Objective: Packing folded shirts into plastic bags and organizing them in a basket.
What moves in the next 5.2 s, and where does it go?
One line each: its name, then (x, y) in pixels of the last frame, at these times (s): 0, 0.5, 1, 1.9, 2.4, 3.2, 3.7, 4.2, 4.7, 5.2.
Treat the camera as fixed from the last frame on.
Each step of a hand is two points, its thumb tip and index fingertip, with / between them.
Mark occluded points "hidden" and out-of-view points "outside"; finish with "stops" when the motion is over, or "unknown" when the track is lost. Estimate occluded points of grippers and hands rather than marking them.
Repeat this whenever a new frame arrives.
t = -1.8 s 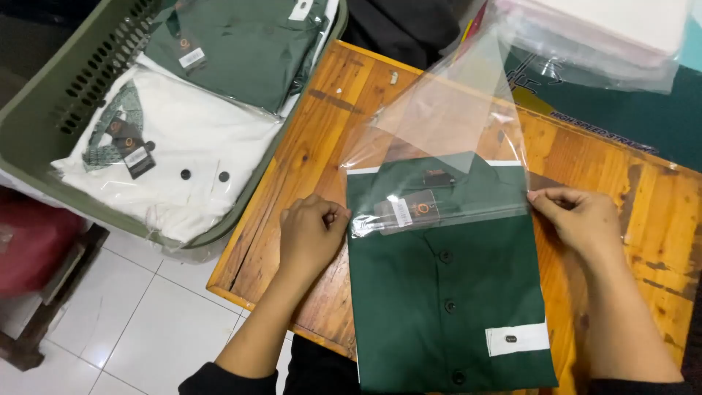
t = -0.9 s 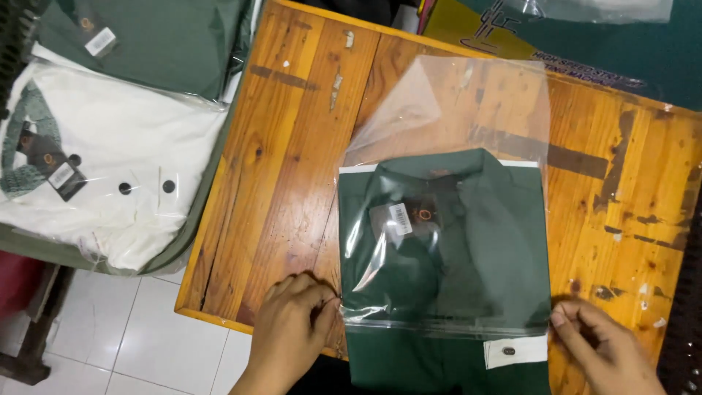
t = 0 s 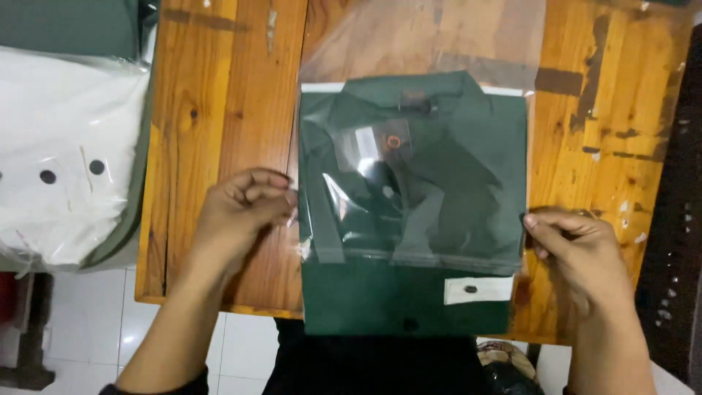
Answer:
folded green shirt with white back panel: (411, 208) (413, 218) (434, 132) (450, 101) (437, 154) (436, 190) (472, 147) (472, 105) (436, 140) (451, 94)
clear plastic bag: (415, 132) (425, 150) (432, 117) (441, 126) (433, 168) (438, 195) (471, 154) (470, 105) (439, 145) (452, 106)
left hand: (294, 201)/(287, 187) (300, 222)/(290, 213) (302, 179)/(287, 164) (310, 207)/(296, 189) (389, 237)/(378, 169) (375, 71)/(365, 59) (402, 54)/(402, 41) (338, 6)/outside (344, 145)/(339, 87) (371, 146)/(418, 87)
right hand: (530, 222)/(525, 218) (528, 256)/(517, 253) (535, 222)/(523, 223) (543, 242)/(531, 242) (447, 241)/(468, 186) (554, 198)/(572, 166) (597, 178)/(600, 162) (649, 197)/(674, 225) (524, 209)/(531, 160) (540, 166)/(561, 119)

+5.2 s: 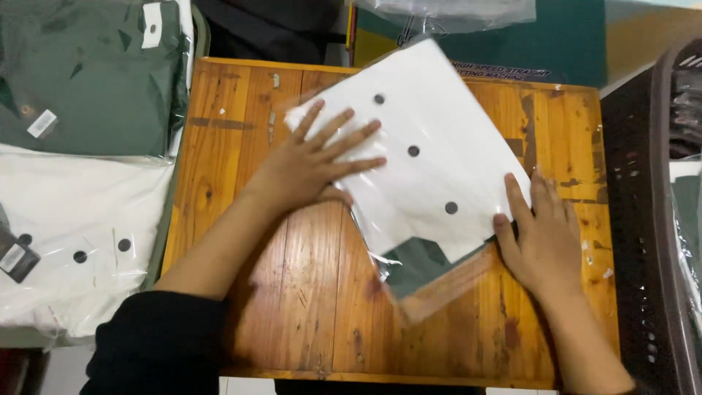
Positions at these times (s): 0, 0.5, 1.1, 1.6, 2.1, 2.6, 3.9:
left hand: (354, 210)/(385, 162) (333, 310)/(365, 277) (315, 328)/(341, 283) (312, 333)/(340, 285) (314, 327)/(340, 284) stops
right hand: (497, 216)/(509, 176) (445, 310)/(444, 270) (348, 332)/(340, 307) (342, 310)/(340, 302) (344, 312)/(349, 313) (341, 315)/(341, 306) (350, 310)/(349, 309)

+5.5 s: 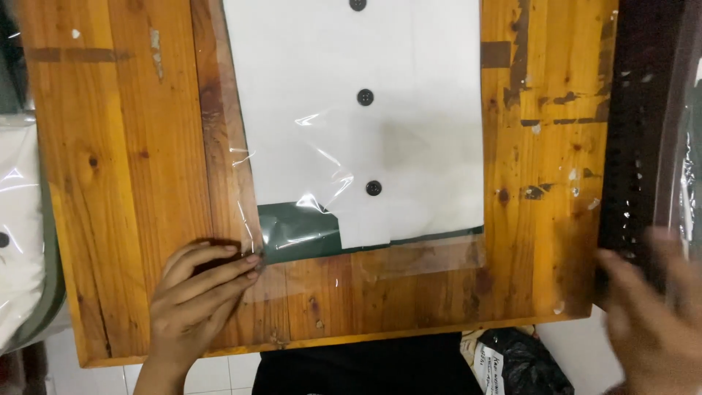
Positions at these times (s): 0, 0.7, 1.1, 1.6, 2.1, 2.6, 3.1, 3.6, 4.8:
folded green shirt with white back panel: (360, 110) (360, 110) (360, 112) (356, 112) (351, 114) (345, 118) (346, 119) (340, 121) (338, 115)
clear plastic bag: (358, 121) (358, 122) (360, 123) (356, 126) (350, 125) (344, 128) stops
left hand: (252, 280)/(258, 276) (250, 271)/(260, 267) (251, 273)/(254, 273) (249, 275)/(254, 273) (226, 278)/(224, 269) (207, 283)/(199, 272) (210, 271)/(211, 266) (188, 262)/(182, 240) (233, 233)/(237, 235)
right hand: (627, 265)/(611, 254) (488, 237)/(485, 235) (500, 232)/(489, 235) (490, 245)/(489, 245) (467, 270)/(464, 258) (435, 288)/(444, 268) (450, 280)/(448, 282) (444, 285)/(443, 274) (444, 292)/(439, 280)

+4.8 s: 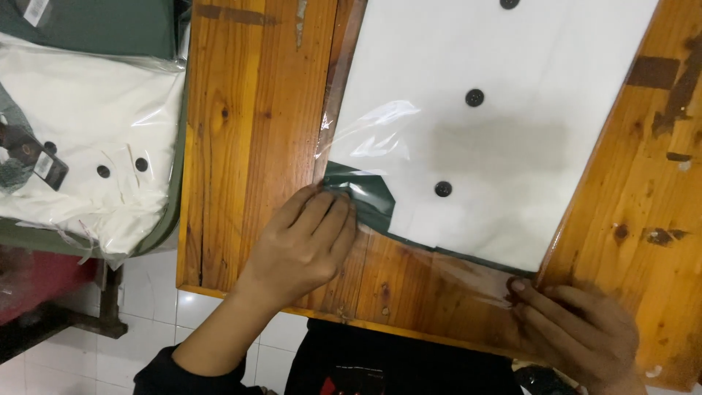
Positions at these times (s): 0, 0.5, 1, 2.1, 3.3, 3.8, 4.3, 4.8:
folded green shirt with white back panel: (472, 110) (468, 112) (466, 111) (466, 111) (458, 123) (449, 124) (458, 129) (457, 132)
clear plastic bag: (469, 121) (467, 123) (464, 122) (466, 122) (459, 133) (449, 134) (459, 139) (459, 137)
left hand: (347, 205)/(348, 208) (309, 241)/(333, 203) (302, 201)/(306, 199) (320, 215)/(291, 192) (310, 246)/(312, 229) (317, 241)/(315, 251) (292, 242)/(317, 239) (315, 260)/(321, 259)
right hand: (527, 316)/(525, 302) (536, 325)/(544, 311) (548, 293)/(564, 283) (555, 280)/(551, 282) (564, 286)/(557, 287) (561, 287)/(554, 285) (567, 296)/(562, 284) (564, 283)/(565, 283)

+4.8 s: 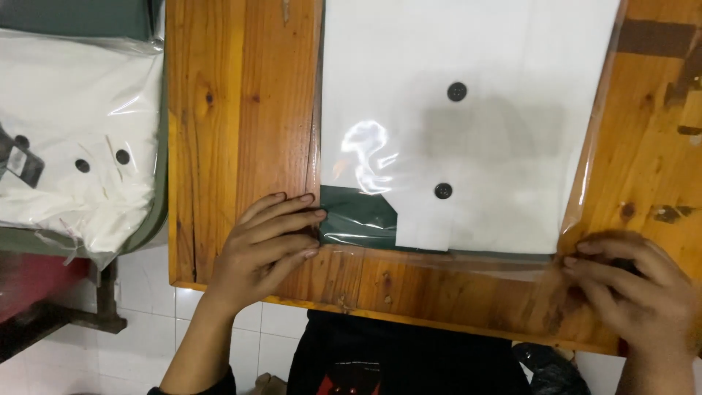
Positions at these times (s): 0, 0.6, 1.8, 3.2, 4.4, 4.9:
folded green shirt with white back panel: (458, 110) (456, 111) (461, 106) (478, 156) (460, 189) (460, 189)
clear plastic bag: (461, 115) (458, 111) (461, 106) (478, 156) (460, 189) (460, 189)
left hand: (314, 250)/(320, 249) (315, 240)/(319, 240) (271, 231)/(285, 224) (379, 214)/(377, 172) (384, 166)/(361, 97) (416, 136)/(384, 48)
right hand: (569, 263)/(570, 264) (574, 267)/(574, 267) (609, 235)/(632, 222) (457, 289)/(435, 268) (507, 207)/(552, 142) (549, 119)/(623, 34)

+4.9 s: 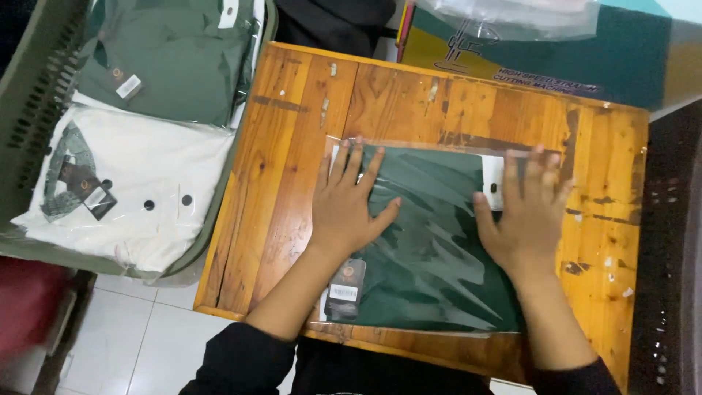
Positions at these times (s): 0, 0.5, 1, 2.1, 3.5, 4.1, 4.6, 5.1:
folded green shirt with white back panel: (430, 238) (430, 238) (423, 205) (256, 101) (131, 35) (111, 48) stops
clear plastic bag: (430, 238) (430, 238) (423, 205) (256, 101) (131, 35) (111, 48) stops
green plastic basket: (121, 121) (121, 121) (121, 121) (121, 121) (121, 121) (140, 129) (131, 145) (131, 142)
left hand: (400, 199)/(382, 148) (382, 187)/(371, 146) (374, 247)/(325, 213) (199, 71)/(185, 50) unknown
right hand: (478, 194)/(511, 153) (479, 211)/(519, 156) (485, 229)/(491, 184) (345, 121)/(344, 107) (241, 40)/(237, 11) (253, 51)/(261, 46) (240, 74)/(245, 70) (245, 61)/(254, 61)

